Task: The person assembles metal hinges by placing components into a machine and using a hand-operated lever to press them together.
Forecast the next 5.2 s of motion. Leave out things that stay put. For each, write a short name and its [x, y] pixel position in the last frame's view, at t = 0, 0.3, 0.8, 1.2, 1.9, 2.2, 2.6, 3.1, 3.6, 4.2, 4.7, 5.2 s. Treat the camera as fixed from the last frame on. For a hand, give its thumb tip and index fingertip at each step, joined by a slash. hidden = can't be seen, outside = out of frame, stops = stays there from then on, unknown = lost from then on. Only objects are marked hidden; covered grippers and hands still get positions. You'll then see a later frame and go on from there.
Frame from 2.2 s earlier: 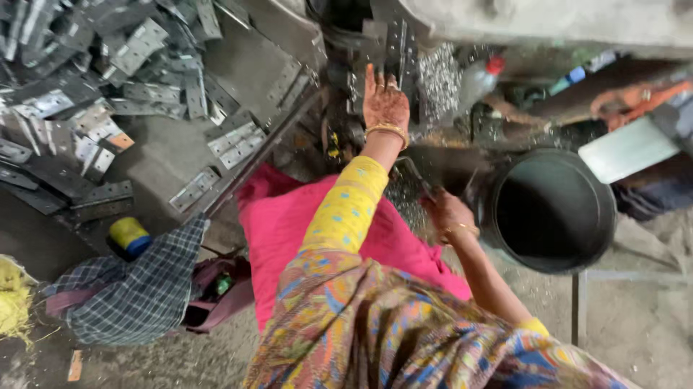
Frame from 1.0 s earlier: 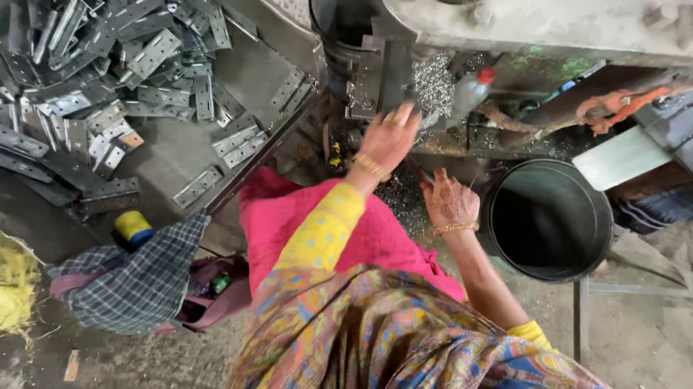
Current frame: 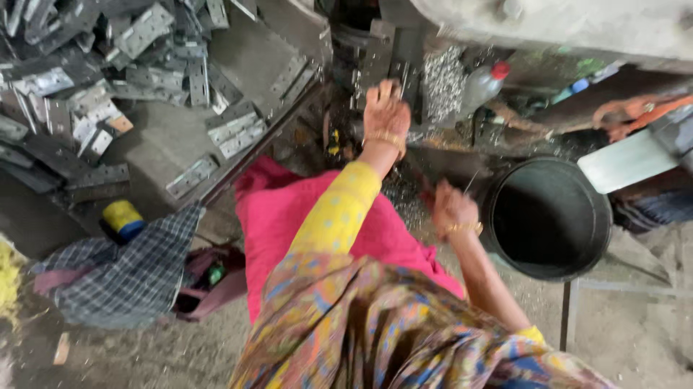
bent metal lever handle: [422, 182] [414, 180] [412, 178] [415, 182] [417, 167] [451, 161] [451, 161] [428, 163] [423, 180] [413, 181] [418, 182] [415, 173]
steel hinge: [403, 81] [405, 69] [406, 60] [409, 44] [407, 49] [407, 49] [407, 49] [407, 49] hidden hidden hidden hidden
steel hinge: [198, 81] [198, 81] [198, 81] [198, 81] [197, 75] [327, 105] [388, 143] [400, 95] [402, 77] [405, 65] [410, 61] [402, 56]
left hand: [397, 109]/[392, 105] [399, 101]/[394, 98] [394, 102]/[390, 80] [397, 90]/[391, 85] [225, 82]/[219, 80] [323, 127]/[314, 105] [373, 147]/[380, 136] [400, 119]/[394, 113] [401, 113]/[395, 104] [401, 102]/[399, 89] [396, 117]/[396, 93] [396, 93]/[394, 81]
right hand: [424, 196]/[439, 194] [414, 193]/[427, 192] [416, 199]/[428, 196] [417, 203]/[426, 195] [428, 181]/[443, 170] [382, 167]/[398, 142] [396, 160]/[393, 141] [433, 176]/[445, 164] [421, 197]/[435, 196] [409, 202]/[424, 200] [416, 205]/[429, 207] [416, 197]/[431, 195]

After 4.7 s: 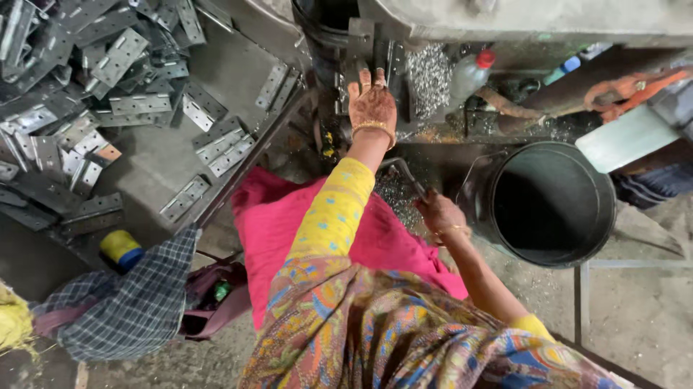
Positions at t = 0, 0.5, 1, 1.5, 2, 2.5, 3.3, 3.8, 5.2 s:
bent metal lever handle: [413, 180] [407, 172] [417, 167] [415, 173] [412, 182] [414, 177] [410, 173] [417, 171] [415, 162]
steel hinge: [387, 63] [379, 59] [389, 99] [387, 99] [386, 85] [386, 70] [384, 57] [382, 44] [382, 44]
steel hinge: [273, 85] [273, 85] [273, 85] [273, 85] [273, 85] [273, 85] [273, 85] [273, 85] [385, 96]
left hand: [381, 119]/[378, 95] [379, 95]/[376, 83] [382, 132]/[376, 108] [382, 113]/[378, 106] [383, 113]/[378, 106] [384, 103]/[380, 100] [378, 114]/[377, 98] [341, 97]/[335, 79] [384, 118]/[379, 111]
right hand: [415, 203]/[428, 203] [414, 195]/[429, 192] [417, 186]/[434, 175] [416, 185]/[429, 173] [414, 204]/[426, 199] [417, 198]/[431, 195] [416, 194]/[430, 194] [424, 191]/[437, 179] [420, 170]/[433, 159]

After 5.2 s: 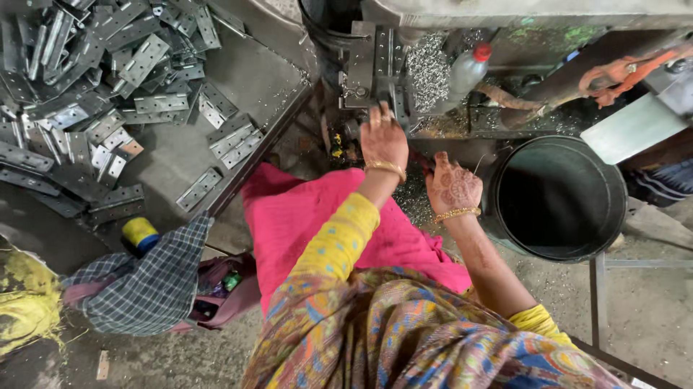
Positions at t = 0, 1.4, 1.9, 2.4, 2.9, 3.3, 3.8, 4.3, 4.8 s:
bent metal lever handle: [422, 162] [422, 181] [411, 191] [425, 174] [416, 171] [426, 184] [422, 183] stops
steel hinge: [394, 100] [389, 74] [383, 61] [410, 131] [389, 102] [400, 91] [394, 89] [391, 69] [388, 57]
left hand: [393, 121]/[388, 115] [392, 120]/[386, 108] [386, 110]/[382, 89] [396, 134]/[397, 125] [381, 126]/[378, 121] [395, 120]/[389, 117] [394, 114]/[390, 115] [389, 102]/[387, 98] [386, 95]/[386, 84]
right hand: [428, 172]/[440, 161] [427, 203]/[440, 199] [417, 208]/[430, 205] [424, 192]/[440, 178] [425, 192]/[437, 180] [425, 198]/[438, 194] [428, 203]/[441, 199] [422, 205]/[435, 198] [419, 206]/[431, 200]

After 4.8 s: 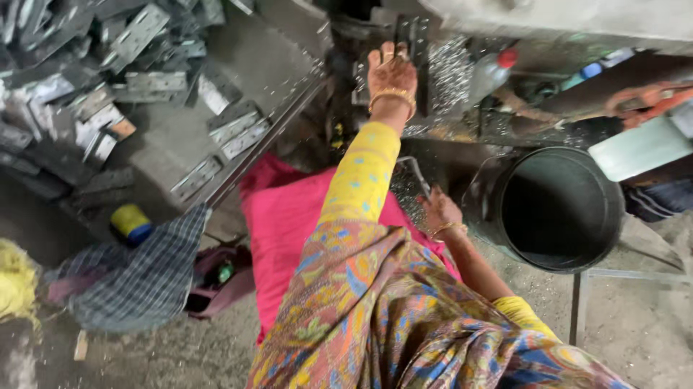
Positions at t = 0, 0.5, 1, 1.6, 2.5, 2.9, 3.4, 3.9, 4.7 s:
bent metal lever handle: [420, 178] [426, 162] [431, 160] [415, 162] [421, 161] [414, 174] [430, 135] [440, 140] [462, 150]
steel hinge: [234, 125] [234, 125] [238, 114] [291, 24] [401, 78] [398, 56] [419, 90] [426, 107] [422, 102]
left hand: [399, 81]/[400, 69] [223, 129]/[206, 104] [233, 123]/[219, 105] [278, 41]/[262, 24] [400, 111]/[399, 95] [389, 91]/[387, 80] [396, 117]/[397, 102] [389, 107]/[393, 90] [394, 108]/[386, 72]
right hand: [418, 199]/[431, 193] [426, 179]/[441, 173] [434, 178]/[448, 173] [418, 181]/[433, 169] [425, 182]/[437, 168] [418, 199]/[429, 192] [430, 147]/[442, 140] [435, 121]/[446, 95] [415, 117]/[421, 107]

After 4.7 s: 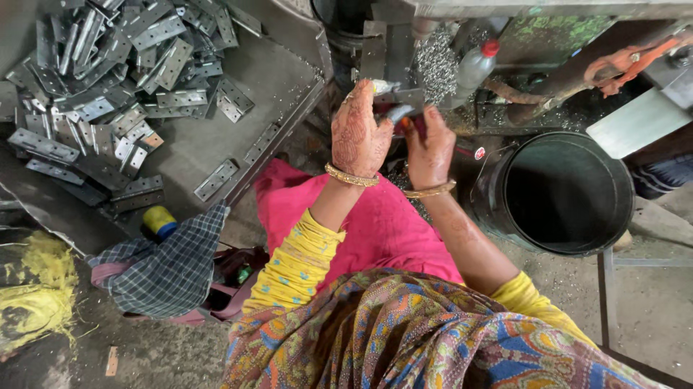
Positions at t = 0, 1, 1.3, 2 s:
bent metal lever handle: [455, 148] [419, 136] [427, 158] [427, 176]
steel hinge: [396, 104] [407, 113] [394, 103] [393, 67]
left hand: [385, 115]/[373, 82] [387, 120]/[397, 106] [395, 126]/[391, 113] [393, 94]/[389, 86]
right hand: [407, 121]/[411, 111] [423, 138]/[438, 118] [435, 169]/[449, 164] [434, 204]/[447, 198]

